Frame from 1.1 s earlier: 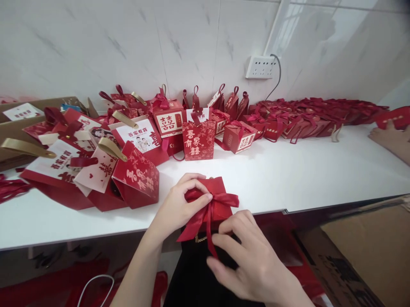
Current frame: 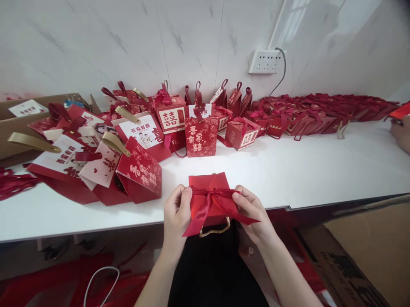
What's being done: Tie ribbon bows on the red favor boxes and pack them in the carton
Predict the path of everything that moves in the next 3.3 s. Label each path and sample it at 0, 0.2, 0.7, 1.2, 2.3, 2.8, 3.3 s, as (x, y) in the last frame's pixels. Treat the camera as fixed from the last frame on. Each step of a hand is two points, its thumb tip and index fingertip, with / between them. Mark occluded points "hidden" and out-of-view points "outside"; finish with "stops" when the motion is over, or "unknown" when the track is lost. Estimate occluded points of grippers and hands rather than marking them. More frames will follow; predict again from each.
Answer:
red favor box with satin ribbon bow: (212, 200) (212, 201) (212, 199) (248, 211) outside hidden hidden
left hand: (190, 187)/(183, 207) (189, 186)/(182, 206) (193, 183)/(190, 188) (264, 259)/(279, 264) outside outside outside
right hand: (232, 193)/(238, 203) (235, 193)/(240, 204) (224, 221)/(225, 169) (248, 236)/(285, 189) outside unknown

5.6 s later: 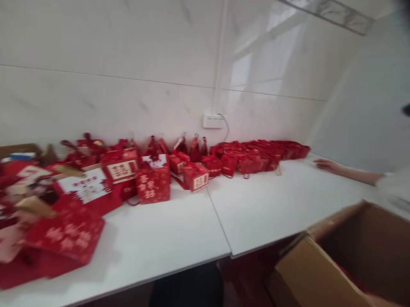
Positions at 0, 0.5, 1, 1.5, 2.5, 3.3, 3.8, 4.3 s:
red floral favor box with gold strap: (66, 239) (66, 239) (64, 236) (100, 285) hidden (173, 213) (192, 238) (142, 266)

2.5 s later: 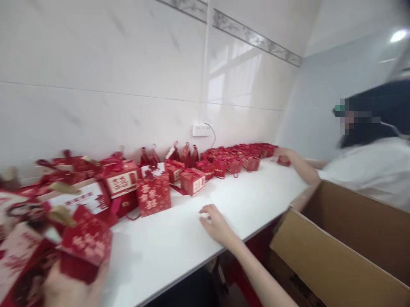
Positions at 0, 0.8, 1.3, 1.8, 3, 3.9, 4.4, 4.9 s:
red floral favor box with gold strap: hidden (183, 215) (206, 233) (167, 267) (175, 292) outside outside outside
right hand: (203, 218)/(199, 215) (197, 241)/(199, 215) (222, 222)/(218, 219) (180, 236)/(169, 234) (186, 273)/(187, 240) unknown

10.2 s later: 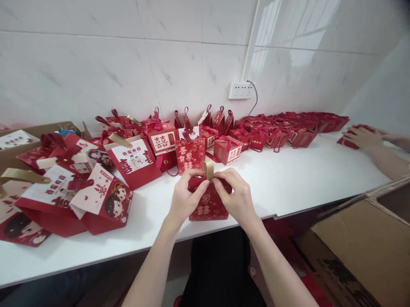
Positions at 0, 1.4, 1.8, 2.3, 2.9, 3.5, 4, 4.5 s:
red floral favor box with gold strap: (208, 200) (210, 200) (212, 199) (258, 205) (275, 211) outside outside outside
left hand: (206, 181)/(203, 176) (203, 179)/(201, 171) (201, 198)/(200, 188) (249, 240)/(232, 190) (274, 236)/(261, 196) outside outside outside
right hand: (216, 179)/(211, 178) (221, 180)/(211, 174) (230, 191)/(232, 175) (248, 201)/(240, 204) (272, 210)/(266, 210) outside unknown

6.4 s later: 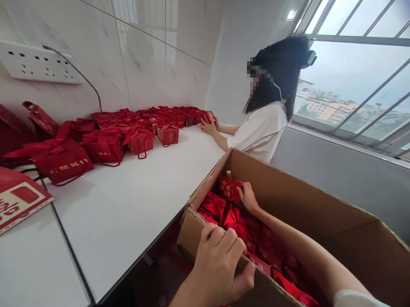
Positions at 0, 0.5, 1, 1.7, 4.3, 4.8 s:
red floral favor box with gold strap: (231, 189) (226, 192) (228, 195) (241, 205) hidden hidden
left hand: (250, 259)/(243, 255) (252, 262)/(243, 253) (254, 259)/(237, 250) (250, 260)/(248, 246) unknown
right hand: (237, 185)/(240, 187) (225, 190)/(224, 187) unknown

